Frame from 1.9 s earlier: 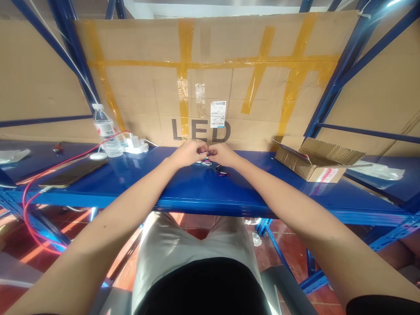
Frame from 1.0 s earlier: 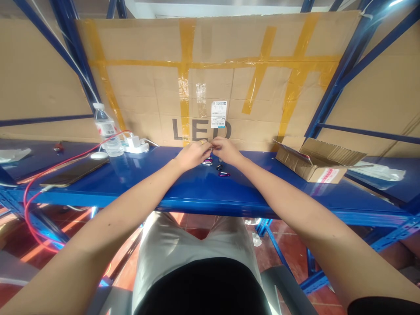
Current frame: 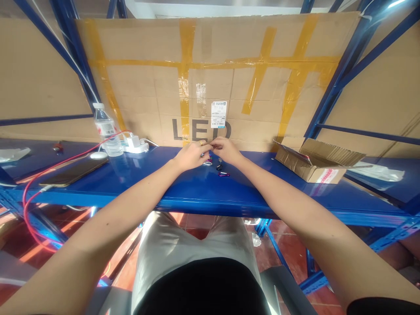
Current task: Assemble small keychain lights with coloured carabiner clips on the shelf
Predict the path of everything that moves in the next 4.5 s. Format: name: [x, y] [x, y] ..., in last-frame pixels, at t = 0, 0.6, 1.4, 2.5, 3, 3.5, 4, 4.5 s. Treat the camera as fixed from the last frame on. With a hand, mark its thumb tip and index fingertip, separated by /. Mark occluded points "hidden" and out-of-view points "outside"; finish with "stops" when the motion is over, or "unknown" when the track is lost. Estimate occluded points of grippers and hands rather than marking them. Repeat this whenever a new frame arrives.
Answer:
purple carabiner clip assembly: [210, 150] [205, 155] stops
left hand: [206, 153]/[213, 152] [192, 139]/[197, 140] [190, 164]/[190, 164] [192, 166]/[194, 165] [194, 165]/[197, 167] [200, 160]/[202, 160] [205, 155]/[209, 155] [204, 154]/[207, 153]
right hand: [214, 150]/[207, 149] [207, 160]/[203, 158] [207, 162]/[205, 162] [205, 165]/[205, 162] [207, 164]/[209, 163] [208, 163]/[207, 162] [207, 162]/[213, 160] [209, 160]/[206, 158]

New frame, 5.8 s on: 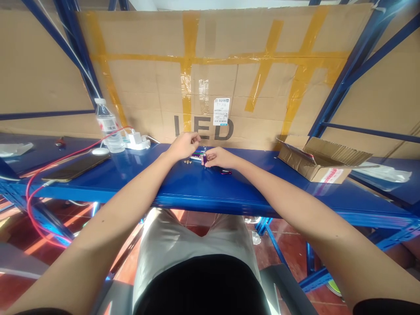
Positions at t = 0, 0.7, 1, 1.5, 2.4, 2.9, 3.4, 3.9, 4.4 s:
left hand: [196, 143]/[200, 143] [199, 148]/[202, 150] [197, 148]/[200, 150] [198, 166]/[201, 165] [199, 166]/[202, 164] [200, 167]/[204, 164] [201, 167]/[204, 165] [202, 168]/[206, 167] [204, 159]/[203, 158]
right hand: [204, 165]/[203, 163] [206, 161]/[205, 160] [210, 161]/[203, 161] [211, 161]/[205, 164] [209, 162]/[207, 164] [209, 160]/[206, 162] [210, 161]/[212, 163] [215, 164]/[210, 166] [213, 162]/[209, 159]

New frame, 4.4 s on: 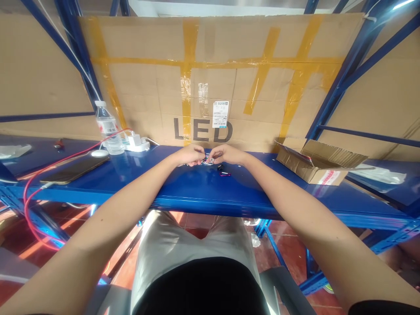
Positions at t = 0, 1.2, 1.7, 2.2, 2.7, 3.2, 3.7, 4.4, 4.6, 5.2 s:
left hand: [204, 161]/[203, 160] [207, 159]/[204, 158] [206, 157]/[204, 155] [207, 159]/[205, 157] [200, 168]/[201, 169] [200, 165]/[202, 166] [206, 167]/[205, 166] [208, 158]/[208, 157] [210, 159]/[213, 157] [209, 160]/[213, 160]

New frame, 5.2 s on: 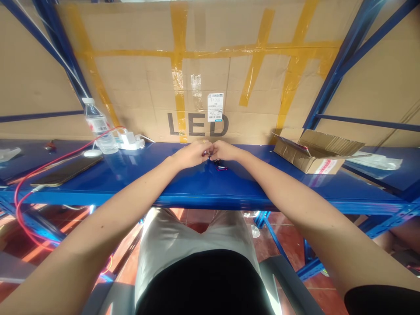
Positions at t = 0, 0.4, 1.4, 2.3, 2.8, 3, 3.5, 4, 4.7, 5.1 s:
purple carabiner clip assembly: [208, 152] [208, 153] [206, 154] [205, 154] [206, 153] [205, 153] [206, 152] [207, 150] [205, 146] [201, 144]
left hand: [205, 155]/[209, 155] [206, 156]/[209, 155] [184, 161]/[190, 161] [192, 161]/[194, 161] [203, 153]/[206, 153] [204, 154]/[208, 154] [182, 155]/[184, 154] [184, 162]/[185, 162] [206, 146]/[205, 147] [203, 141]/[201, 142]
right hand: [212, 160]/[209, 158] [212, 159]/[210, 158] [210, 160]/[206, 159] [210, 160]/[206, 159] [210, 159]/[208, 159] [210, 159]/[206, 158] [209, 159]/[209, 158] [209, 157]/[208, 155] [204, 153]/[206, 153] [210, 147]/[210, 149]

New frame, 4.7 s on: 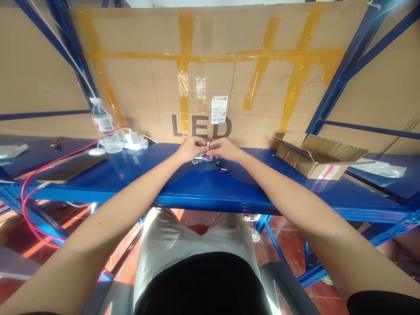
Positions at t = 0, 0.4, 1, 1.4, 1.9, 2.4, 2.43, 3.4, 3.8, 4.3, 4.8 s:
right hand: [206, 155]/[209, 155] [213, 149]/[213, 151] [222, 158]/[221, 156] [215, 140]/[212, 141] [213, 142]/[211, 142] [213, 145]/[213, 147] [212, 146]/[213, 147] [209, 149]/[213, 150] [207, 148]/[213, 149] stops

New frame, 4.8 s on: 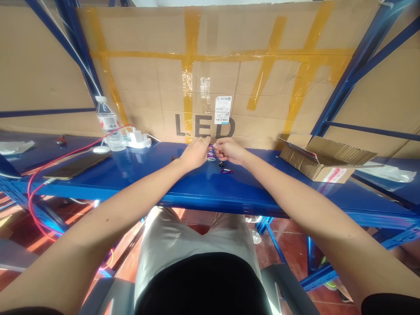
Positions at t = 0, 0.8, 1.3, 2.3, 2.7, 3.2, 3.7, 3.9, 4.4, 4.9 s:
pink and black carabiner clip: [227, 171] [227, 171] [227, 171] [227, 171] [227, 171] [227, 166] [222, 157] [220, 156] stops
left hand: [209, 147]/[211, 147] [212, 147]/[205, 153] [210, 147]/[210, 149] [207, 151]/[212, 148] [211, 150]/[209, 152] [210, 151]/[208, 153] [208, 148]/[207, 151] [209, 147]/[206, 151] [212, 146]/[206, 155] [213, 149]/[204, 156]
right hand: [213, 148]/[218, 146] [216, 146]/[217, 147] [215, 146]/[217, 146] [229, 164]/[221, 164] [224, 167]/[226, 163] [218, 162]/[223, 163] [219, 148]/[220, 146] [219, 148]/[218, 148] [222, 146]/[217, 150] [223, 150]/[216, 152]

